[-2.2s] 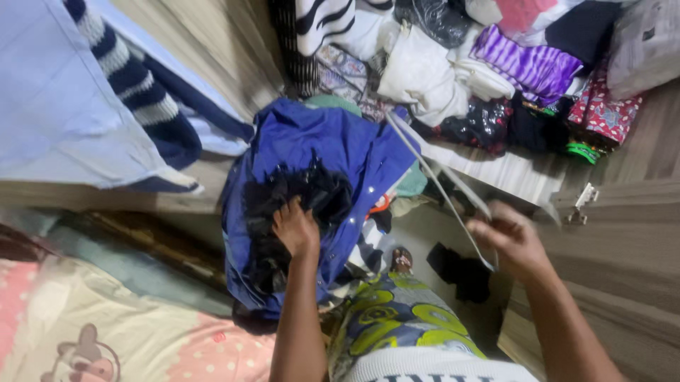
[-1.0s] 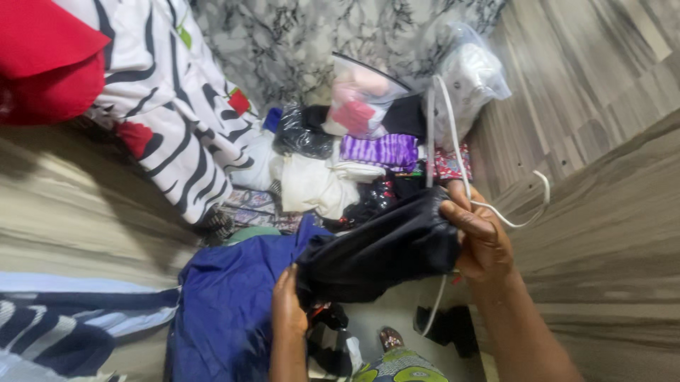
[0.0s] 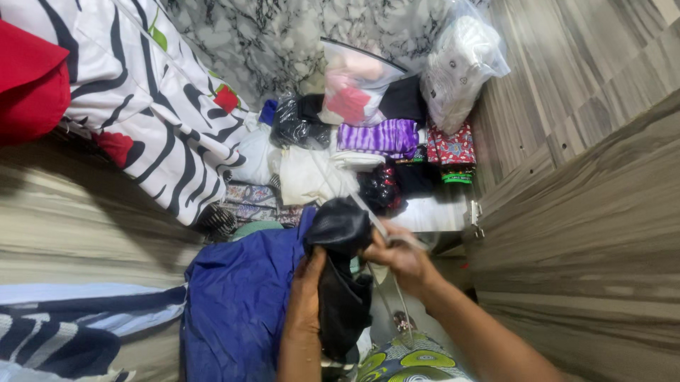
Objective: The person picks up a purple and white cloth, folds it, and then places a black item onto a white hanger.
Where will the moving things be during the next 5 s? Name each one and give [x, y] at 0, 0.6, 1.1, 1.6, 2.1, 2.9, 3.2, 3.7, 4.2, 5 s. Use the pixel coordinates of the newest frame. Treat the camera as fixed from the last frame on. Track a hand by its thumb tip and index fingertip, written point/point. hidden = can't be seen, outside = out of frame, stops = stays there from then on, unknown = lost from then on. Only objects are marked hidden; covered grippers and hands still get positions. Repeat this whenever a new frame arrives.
white wire hanger: [377, 236] [421, 164] [459, 155] [421, 153] [379, 222] [292, 240] [277, 275] [345, 208] [307, 205] [324, 218]
black fringed garment: [342, 271] [346, 249] [344, 245] [360, 241] [329, 275] [324, 201] [323, 166] [357, 261] [350, 203] [371, 251]
left hand: [313, 248]/[329, 245] [284, 267]/[281, 250] [280, 286]/[269, 259] [307, 282]/[301, 233] [306, 264]/[304, 246] [306, 227]/[314, 220] [312, 188]/[326, 175] [318, 211]/[338, 188] [299, 273]/[296, 251] [296, 262]/[293, 249]
right hand: [363, 253]/[358, 225] [405, 191]/[427, 182] [439, 160]/[462, 160] [402, 173]/[405, 158] [349, 221]/[357, 218] [295, 256]/[302, 255] [281, 287]/[298, 282] [321, 203]/[330, 192] [302, 235]/[303, 186] [353, 210]/[364, 212]

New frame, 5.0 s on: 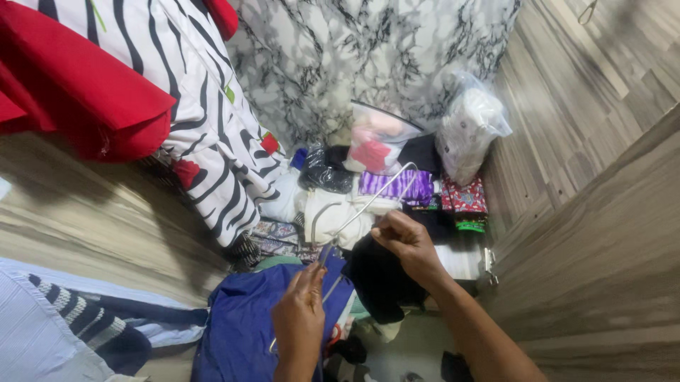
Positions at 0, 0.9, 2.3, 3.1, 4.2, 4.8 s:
white wire hanger: [345, 239] [358, 207] [352, 205] [314, 223] [316, 211] [319, 213]
black fringed garment: [385, 271] [394, 200] [355, 243] [354, 244] [341, 254] [348, 249]
left hand: [319, 275]/[317, 264] [340, 237]/[339, 226] [359, 212]/[362, 200] [306, 260]/[311, 262] [303, 238]/[310, 232] [297, 238]/[305, 233]
right hand: [371, 233]/[380, 236] [363, 231]/[369, 233] [367, 259]/[361, 217] [355, 168]/[343, 154] [363, 202]/[364, 191] [387, 179]/[383, 180]

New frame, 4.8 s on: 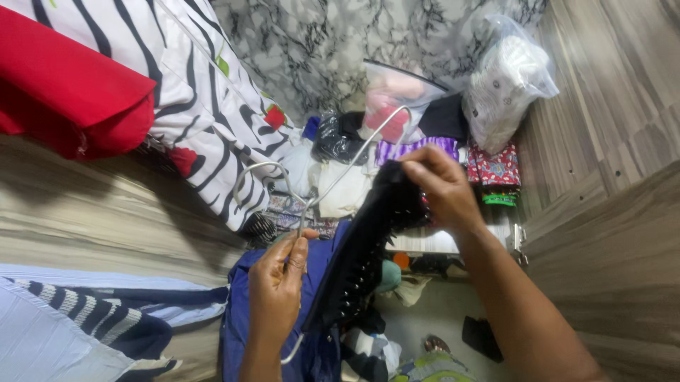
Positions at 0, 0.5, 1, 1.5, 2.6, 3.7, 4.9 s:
white wire hanger: [329, 212] [357, 215] [363, 217] [371, 219] [392, 199] [315, 232] [360, 241]
black fringed garment: [363, 249] [392, 269] [383, 272] [391, 276] [400, 262] [537, 253] [412, 274]
left hand: [305, 243]/[314, 234] [337, 245]/[340, 237] [347, 251]/[350, 238] [366, 253]/[361, 241] [345, 233]/[346, 213] [300, 244]/[311, 228] [353, 283]/[358, 273]
right hand: [407, 169]/[403, 170] [388, 211]/[387, 206] [385, 238]/[379, 212] [389, 242]/[385, 228] [456, 228]/[453, 208] [596, 190]/[591, 180] [391, 222]/[387, 225]

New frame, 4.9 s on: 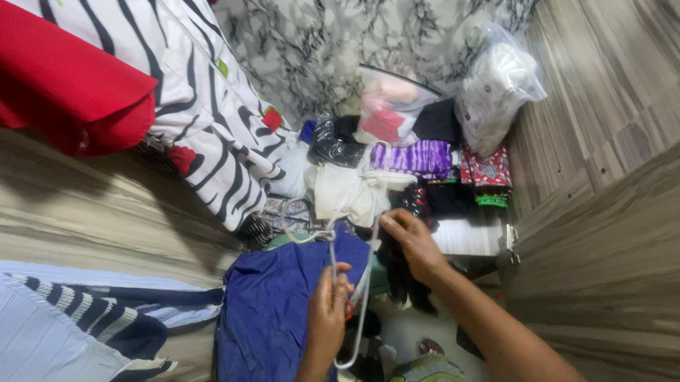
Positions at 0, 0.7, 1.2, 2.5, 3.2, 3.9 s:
white wire hanger: [353, 239] [359, 205] [402, 192] [407, 208] [366, 161] [359, 167]
black fringed garment: [404, 271] [465, 230] [452, 220] [438, 227] [383, 186] [374, 198]
left hand: [346, 279]/[351, 270] [349, 237]/[353, 231] [391, 234]/[385, 221] [391, 235]/[387, 227] [359, 186]/[355, 174] [351, 187]/[348, 180]
right hand: [383, 220]/[379, 223] [501, 207]/[494, 158] [412, 252]/[400, 232] [390, 240]/[391, 231] [369, 227]/[374, 223] [395, 190]/[398, 185]

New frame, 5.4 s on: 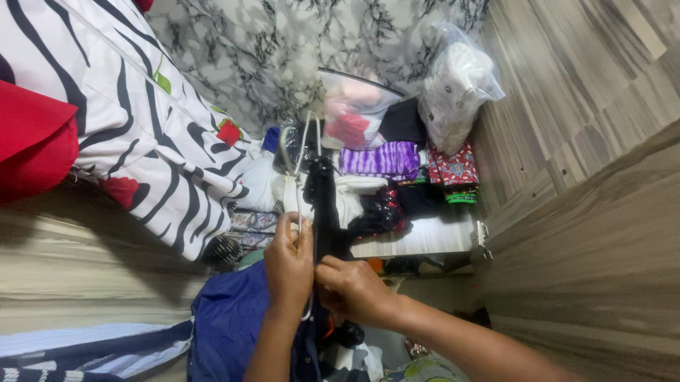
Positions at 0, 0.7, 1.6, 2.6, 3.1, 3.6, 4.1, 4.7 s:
white wire hanger: [306, 207] [319, 192] [316, 202] [322, 200] [312, 205] [314, 207] [309, 212] [309, 204]
black fringed garment: [327, 233] [337, 236] [343, 250] [353, 235] [336, 250] [338, 258] [334, 258] [340, 250]
left hand: [306, 223]/[304, 222] [316, 226]/[316, 223] [313, 232]/[313, 228] [319, 228]/[319, 224] [312, 231]/[310, 225] [312, 234]/[310, 226] stops
right hand: [323, 295]/[325, 284] [357, 171]/[356, 151] [331, 197]/[337, 195] [361, 191]/[361, 196] [332, 192]/[333, 193] [319, 221]/[329, 216] [335, 210]/[335, 197] [337, 213]/[340, 200]

